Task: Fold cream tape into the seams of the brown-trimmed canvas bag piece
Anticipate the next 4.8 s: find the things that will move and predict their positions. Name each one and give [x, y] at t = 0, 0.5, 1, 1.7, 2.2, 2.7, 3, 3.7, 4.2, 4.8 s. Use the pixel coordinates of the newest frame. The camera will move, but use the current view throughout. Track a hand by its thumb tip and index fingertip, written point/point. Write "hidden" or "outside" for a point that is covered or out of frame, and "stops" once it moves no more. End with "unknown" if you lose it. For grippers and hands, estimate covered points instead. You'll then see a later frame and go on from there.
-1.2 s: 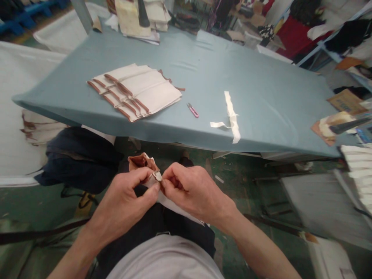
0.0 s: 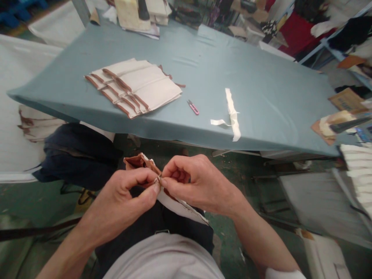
brown-trimmed canvas bag piece: [169, 200] [168, 201] [168, 201] [162, 214] [160, 199] [160, 181] [160, 169] [151, 187] [153, 187] [157, 195]
pink thread snips: [193, 108] [193, 108] [193, 108] [193, 108] [193, 108] [193, 103] [195, 105] [172, 171] [169, 171] [174, 177]
right hand: [164, 182]/[166, 187] [164, 183]/[168, 189] [163, 185]/[168, 189] [154, 188]/[163, 187] [166, 159]/[167, 161] [191, 104]/[197, 107] [194, 107]/[194, 110] [169, 172]/[173, 179] [166, 169]/[169, 177] [163, 178]/[166, 182]

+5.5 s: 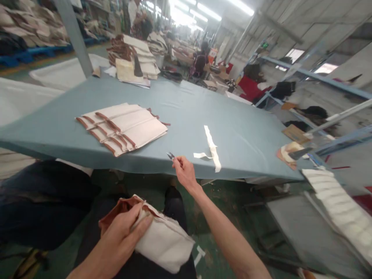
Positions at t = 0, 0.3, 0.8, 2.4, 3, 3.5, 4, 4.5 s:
brown-trimmed canvas bag piece: [156, 236] [140, 211] [142, 219] [129, 247] [127, 249] [134, 227] [163, 204] [187, 200]
pink thread snips: [174, 159] [179, 141] [183, 141] stops
left hand: [153, 214]/[149, 227] [144, 206]/[140, 216] [139, 204]/[135, 220] [124, 219]/[119, 235] [132, 211]/[129, 222] unknown
right hand: [174, 157]/[172, 162] [181, 141]/[180, 142] [140, 209]/[141, 206] unknown

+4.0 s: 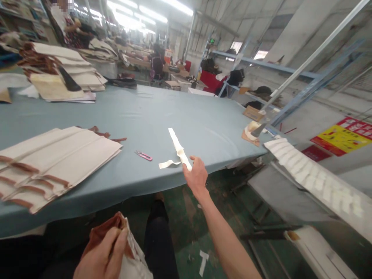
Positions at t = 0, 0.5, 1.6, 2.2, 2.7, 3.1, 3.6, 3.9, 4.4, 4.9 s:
brown-trimmed canvas bag piece: [125, 252] [159, 229] [159, 229] [151, 228] outside outside outside outside [100, 246] [126, 209]
cream tape strip: [170, 163] [169, 163] [181, 108] [144, 167] [89, 256] [85, 278] outside [88, 267] [110, 216] [188, 221]
cream tape strip: hidden hidden hidden hidden hidden [88, 254] [83, 260] [94, 244] [119, 190] [128, 171]
left hand: [125, 234]/[126, 241] [171, 189]/[171, 186] [188, 169]/[185, 163] [153, 208]/[156, 218] [86, 269]/[120, 237] [88, 277]/[103, 262] outside [76, 271]/outside [113, 187]/[109, 186] [123, 162]/[120, 161]
right hand: [186, 165]/[189, 159] [173, 160]/[170, 162] [181, 105]/[180, 104] [138, 152]/[138, 163] [76, 257]/[108, 262] [75, 259]/[112, 267] [68, 260]/[106, 272] [86, 236]/[106, 253] [119, 208]/[121, 223] [201, 182]/[203, 205]

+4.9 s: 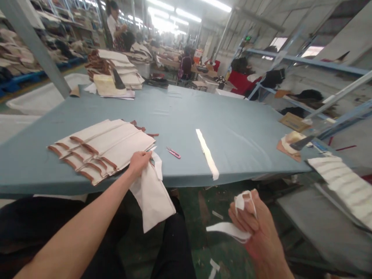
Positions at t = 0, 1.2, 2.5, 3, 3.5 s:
brown-trimmed canvas bag piece: [152, 198] outside hidden outside outside
cream tape strip: [232, 227] [135, 235] outside outside outside
left hand: [155, 154]/[152, 153] [168, 270]/[180, 252] unknown
right hand: [248, 191]/[245, 215] [173, 180]/[161, 208] outside outside outside

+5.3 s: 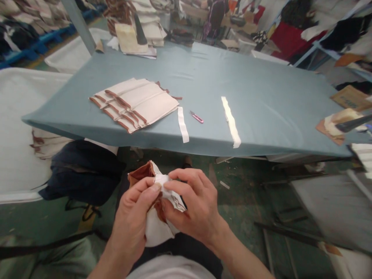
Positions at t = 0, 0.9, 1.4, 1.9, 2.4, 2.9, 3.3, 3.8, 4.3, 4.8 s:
brown-trimmed canvas bag piece: [156, 213] [160, 208] [147, 213] [147, 207] [146, 207] [143, 210] [144, 211] [145, 207] stops
cream tape strip: [169, 191] [184, 185] [157, 203] [162, 208] [159, 205] [153, 208] [153, 206] [153, 207] [155, 208] [152, 211]
left hand: [167, 186]/[163, 189] [153, 206]/[147, 203] [147, 208]/[142, 198] [149, 204]/[146, 219] [150, 191]/[148, 202] [147, 190]/[150, 201] [146, 193]/[147, 205] [147, 189]/[148, 199] [147, 187]/[150, 196] [145, 186]/[148, 198]
right hand: [166, 192]/[162, 189] [183, 169]/[184, 175] [161, 202]/[162, 207] [159, 203]/[162, 210] [156, 198]/[160, 204] [150, 197]/[154, 201] [150, 194]/[154, 198] [149, 191]/[154, 195] [149, 190]/[155, 193] [143, 189]/[155, 193]

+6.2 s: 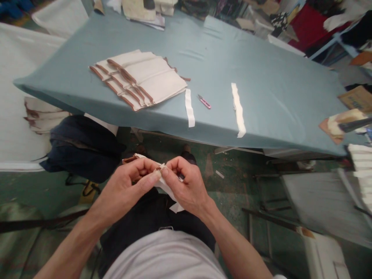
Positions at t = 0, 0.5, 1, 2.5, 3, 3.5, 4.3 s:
brown-trimmed canvas bag piece: [162, 183] [162, 181] [164, 183] [154, 211] [148, 202] [157, 196] [141, 209]
cream tape strip: [169, 191] [174, 193] [174, 194] [166, 224] [152, 216] [150, 213] [160, 224]
left hand: [162, 172]/[160, 177] [159, 174]/[163, 183] [163, 174]/[162, 186] [156, 180]/[154, 197] [145, 178]/[153, 183] [140, 186]/[151, 180] unknown
right hand: [160, 168]/[166, 177] [161, 167]/[168, 176] [159, 172]/[166, 177] [136, 202]/[153, 179] [134, 190]/[182, 187] [147, 157]/[157, 186] [156, 181]/[168, 187]

